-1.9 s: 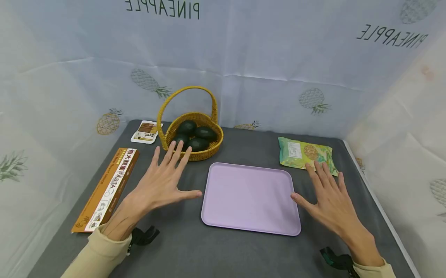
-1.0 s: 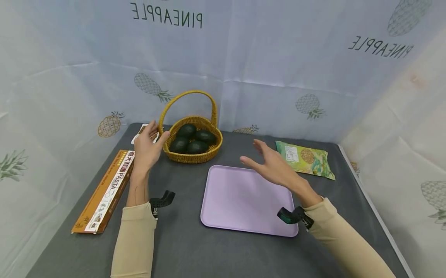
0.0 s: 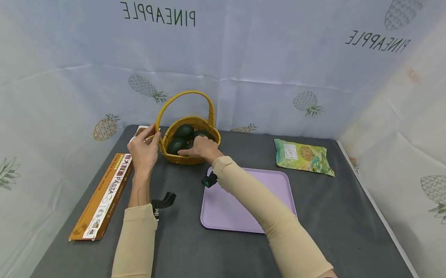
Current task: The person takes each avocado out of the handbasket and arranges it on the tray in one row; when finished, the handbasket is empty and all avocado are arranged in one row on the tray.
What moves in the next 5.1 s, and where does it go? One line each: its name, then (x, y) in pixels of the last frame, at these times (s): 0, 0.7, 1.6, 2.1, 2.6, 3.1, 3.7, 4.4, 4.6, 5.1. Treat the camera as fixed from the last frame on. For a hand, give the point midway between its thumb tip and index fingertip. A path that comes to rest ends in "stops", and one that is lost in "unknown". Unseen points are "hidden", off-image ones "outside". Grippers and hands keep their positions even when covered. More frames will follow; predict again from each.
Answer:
dark green avocado: (193, 146) (194, 146) (217, 183) (217, 189) stops
right hand: (186, 154) (191, 146) (214, 184) (214, 192) (214, 191) (214, 179) (202, 131) (196, 139) stops

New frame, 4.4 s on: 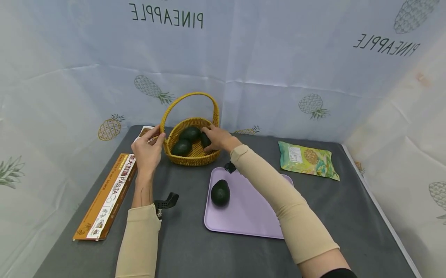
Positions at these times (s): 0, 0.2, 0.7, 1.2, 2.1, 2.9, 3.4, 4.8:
dark green avocado: (206, 139) (207, 140) (207, 141) (214, 134) (248, 190) stops
right hand: (201, 140) (202, 141) (201, 141) (210, 134) (245, 191) stops

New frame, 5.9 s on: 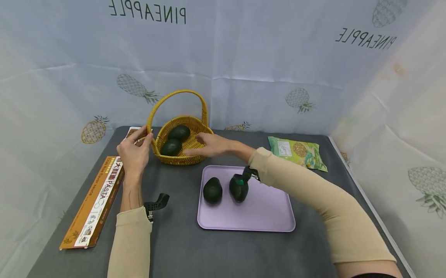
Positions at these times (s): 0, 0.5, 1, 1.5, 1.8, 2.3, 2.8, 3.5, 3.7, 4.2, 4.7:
dark green avocado: (179, 134) (181, 132) (182, 130) (189, 133) (190, 135) (191, 132) (226, 137) (262, 176) (262, 184) stops
right hand: (189, 144) (167, 136) (174, 131) (184, 133) (186, 134) (187, 133) (222, 139) (259, 178) (260, 186) (260, 189) (260, 190)

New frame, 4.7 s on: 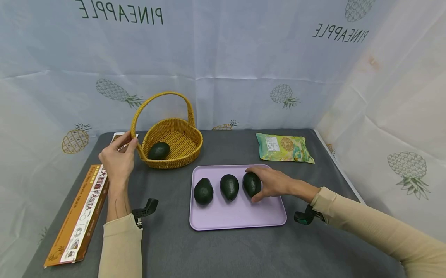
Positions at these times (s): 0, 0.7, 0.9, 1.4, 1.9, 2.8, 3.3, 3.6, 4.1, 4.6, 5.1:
right hand: (249, 187) (248, 188) (248, 188) (246, 185) (248, 188) (246, 187) (217, 160) (178, 149) (153, 158) (151, 147) (155, 150)

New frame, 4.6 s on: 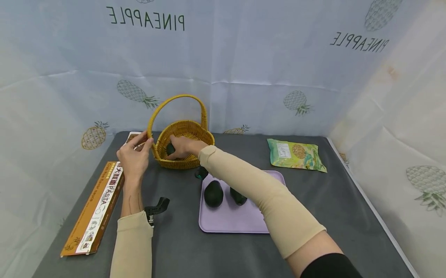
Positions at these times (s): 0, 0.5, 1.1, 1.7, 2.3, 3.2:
dark green avocado: (171, 149) (172, 150) (182, 143) (254, 151) (282, 181) (283, 187)
right hand: (166, 147) (169, 150) (178, 143) (251, 154) (282, 183) (280, 188)

